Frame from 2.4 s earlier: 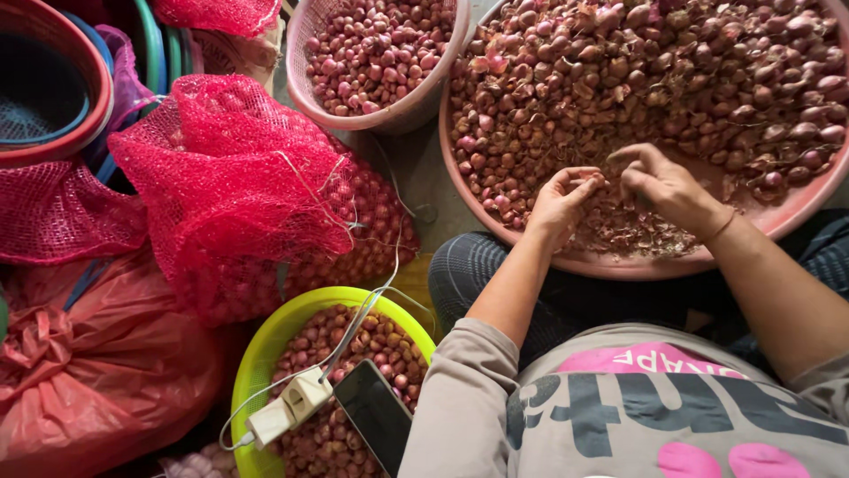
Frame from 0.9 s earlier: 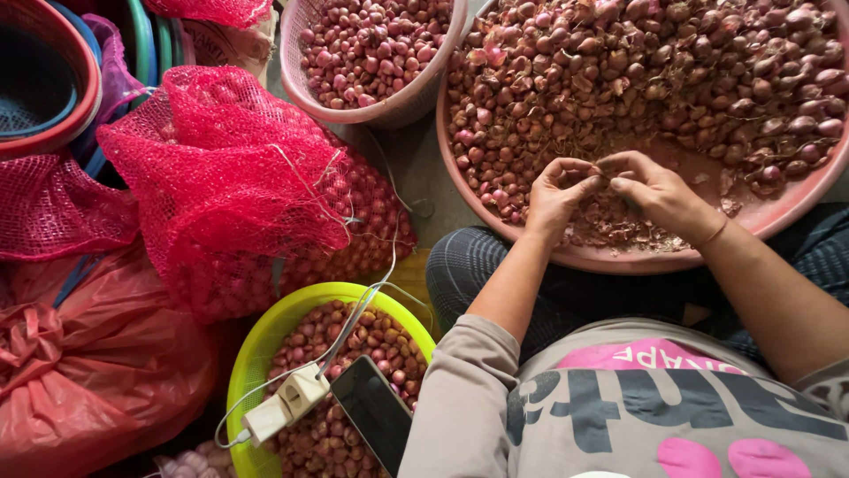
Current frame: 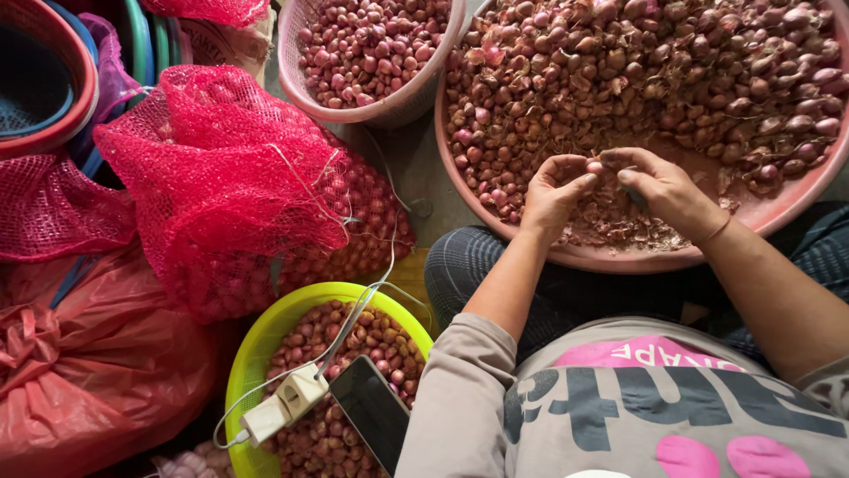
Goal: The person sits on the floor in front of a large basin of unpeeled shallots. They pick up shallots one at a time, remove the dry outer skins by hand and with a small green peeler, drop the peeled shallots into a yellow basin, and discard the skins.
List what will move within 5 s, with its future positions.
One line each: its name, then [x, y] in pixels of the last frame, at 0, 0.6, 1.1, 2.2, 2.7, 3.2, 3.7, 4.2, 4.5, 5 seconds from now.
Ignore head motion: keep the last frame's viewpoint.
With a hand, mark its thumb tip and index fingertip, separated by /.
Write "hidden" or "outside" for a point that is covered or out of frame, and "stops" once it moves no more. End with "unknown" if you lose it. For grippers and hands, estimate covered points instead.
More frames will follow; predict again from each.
small green-handled peeler: [631, 189] [641, 179] [638, 173] [620, 179] [625, 154] [627, 159] [626, 159] [622, 167] [630, 165] [630, 164]
left hand: [589, 175]/[584, 159] [578, 195]/[586, 177] [599, 180]/[602, 170] [603, 189]/[601, 182] [571, 160]/[574, 156] [568, 165]/[579, 150] [587, 172]/[589, 165] stops
right hand: [626, 175]/[607, 162] [636, 165]/[619, 155] [617, 181]/[615, 180] [620, 183]/[613, 179] [605, 164]/[607, 143] [605, 177]/[602, 149] [599, 167]/[596, 132] [595, 182]/[595, 139] [601, 174]/[606, 135] [604, 172]/[608, 138]

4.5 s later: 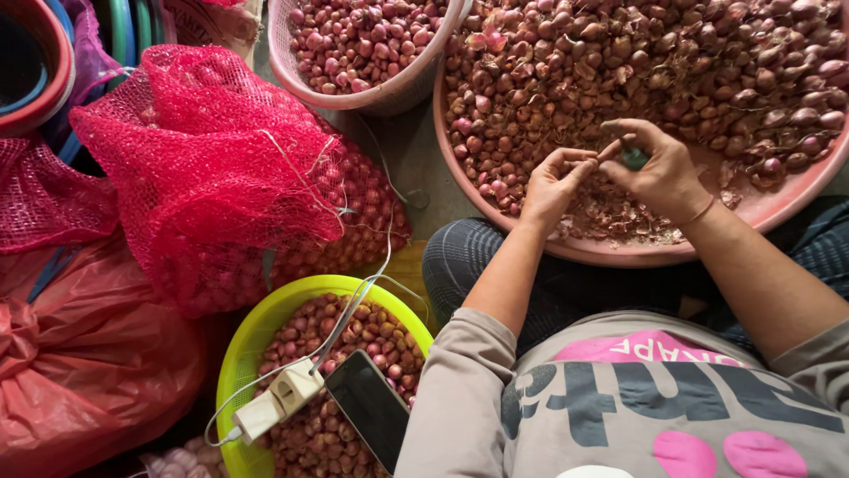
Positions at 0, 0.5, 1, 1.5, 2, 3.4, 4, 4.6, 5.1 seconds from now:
small green-handled peeler: [631, 155] [630, 154] [637, 154] [629, 158] [621, 161] [604, 166] [629, 180] [623, 177] [634, 179]
small shallot: hidden hidden hidden hidden [588, 159] [593, 167] [593, 155] [613, 176] hidden
left hand: [592, 162]/[593, 156] [590, 163]/[590, 160] [524, 126]/[523, 116] [532, 154]/[534, 155] [578, 154]/[579, 148] [594, 169]/[588, 161] [584, 162]/[582, 148] [607, 178]/[600, 169] [477, 102]/[484, 92]
right hand: [601, 165]/[607, 124] [604, 162]/[609, 128] [614, 161]/[614, 144] [606, 167]/[606, 150] [594, 177]/[594, 150] [605, 169]/[598, 156] [625, 161]/[612, 146] [618, 160]/[608, 152] [630, 160]/[619, 151]

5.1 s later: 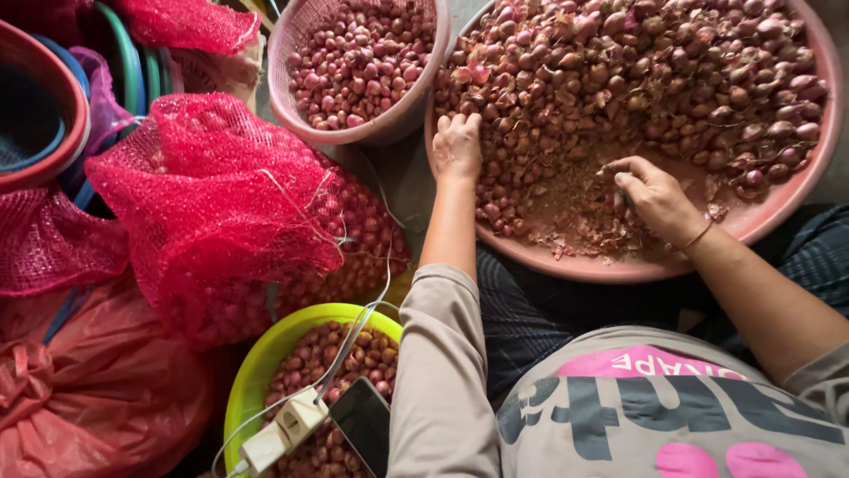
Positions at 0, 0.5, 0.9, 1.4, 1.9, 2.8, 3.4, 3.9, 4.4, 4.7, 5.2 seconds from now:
small green-handled peeler: [625, 195] [621, 166] [604, 174] [618, 175] [632, 176] [606, 135] [612, 165] [594, 170] [603, 177] [604, 178] [624, 180]
small shallot: hidden [585, 168] [580, 171] [592, 185] [585, 184] hidden hidden hidden hidden hidden hidden
small shallot: hidden hidden hidden hidden hidden [572, 147] [589, 168] [579, 167] [590, 174] [592, 177] [599, 184]
left hand: [469, 129]/[475, 120] [582, 168]/[580, 164] [583, 177]/[578, 168] [602, 191]/[595, 179] [578, 178]/[595, 182] [557, 166]/[557, 157] [577, 171]/[581, 171] [571, 171]/[570, 164] [584, 177]/[584, 173] [587, 181]/[587, 176] [602, 190]/[588, 164]
right hand: [619, 177]/[608, 169] [598, 176]/[593, 162] [606, 176]/[594, 160] [603, 176]/[598, 165] [609, 182]/[606, 166] [577, 140]/[583, 108] [591, 174]/[590, 163] [601, 175]/[589, 155] [606, 184]/[597, 168] [606, 182]/[596, 173] [605, 187]/[606, 170]

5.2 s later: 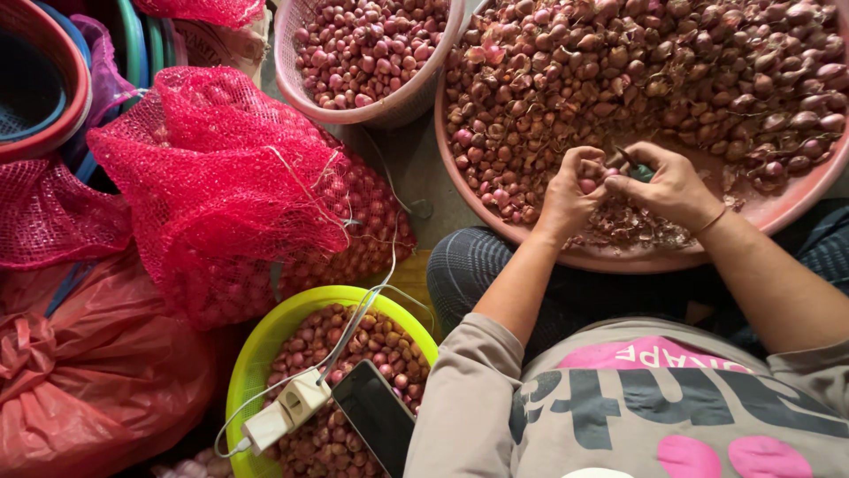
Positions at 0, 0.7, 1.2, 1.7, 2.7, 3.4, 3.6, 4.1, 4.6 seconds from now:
small green-handled peeler: [637, 170] [618, 159] [638, 151] [632, 168] [647, 152] [638, 160] [645, 161] [638, 163] [632, 170]
left hand: [613, 181]/[599, 153] [545, 150]/[546, 157] [568, 159]/[567, 151] [595, 167]/[599, 164] [524, 84]/[504, 59] [573, 134]/[581, 128] [574, 147]/[578, 141] [575, 153]/[577, 146] [604, 165]/[597, 164]
right hand: [616, 177]/[618, 160] [611, 170]/[606, 154] [629, 164]/[629, 147] [608, 180]/[606, 164] [625, 162]/[626, 147] [615, 166]/[617, 150] [618, 164]/[620, 148] [613, 167]/[618, 151] [611, 178]/[615, 150]

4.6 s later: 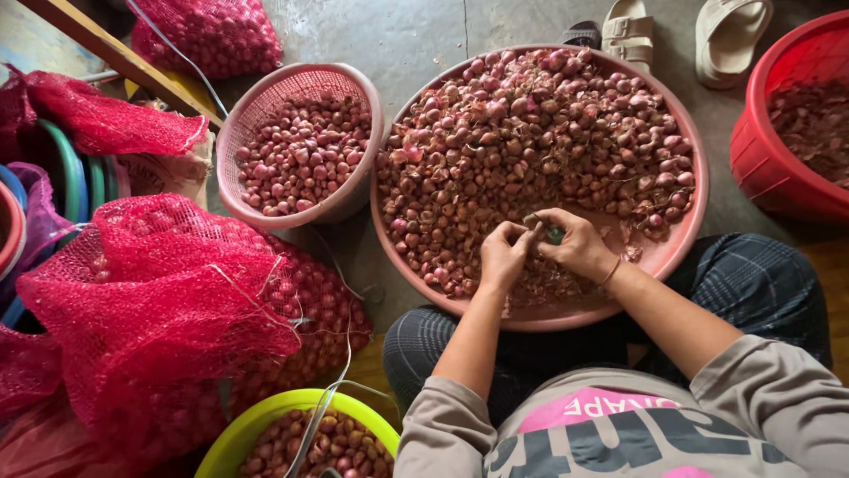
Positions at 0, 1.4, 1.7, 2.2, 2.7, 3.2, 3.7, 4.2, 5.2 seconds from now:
small green-handled peeler: [552, 234] [571, 227] [569, 226] [571, 226] [563, 233] [544, 233] [547, 232] [578, 241] [553, 232]
left hand: [530, 231]/[524, 231] [485, 207]/[483, 205] [493, 219]/[484, 212] [524, 227]/[524, 223] [533, 234]/[530, 228] [524, 229]/[522, 223] [535, 233]/[533, 232] [538, 234]/[539, 228] [531, 230]/[531, 225]
right hand: [536, 243]/[534, 219] [556, 235]/[550, 228] [551, 234]/[547, 223] [552, 228]/[545, 210] [543, 238]/[548, 228] [543, 240]/[538, 218] [545, 237]/[544, 223] [562, 217]/[558, 220] [534, 245]/[532, 231]

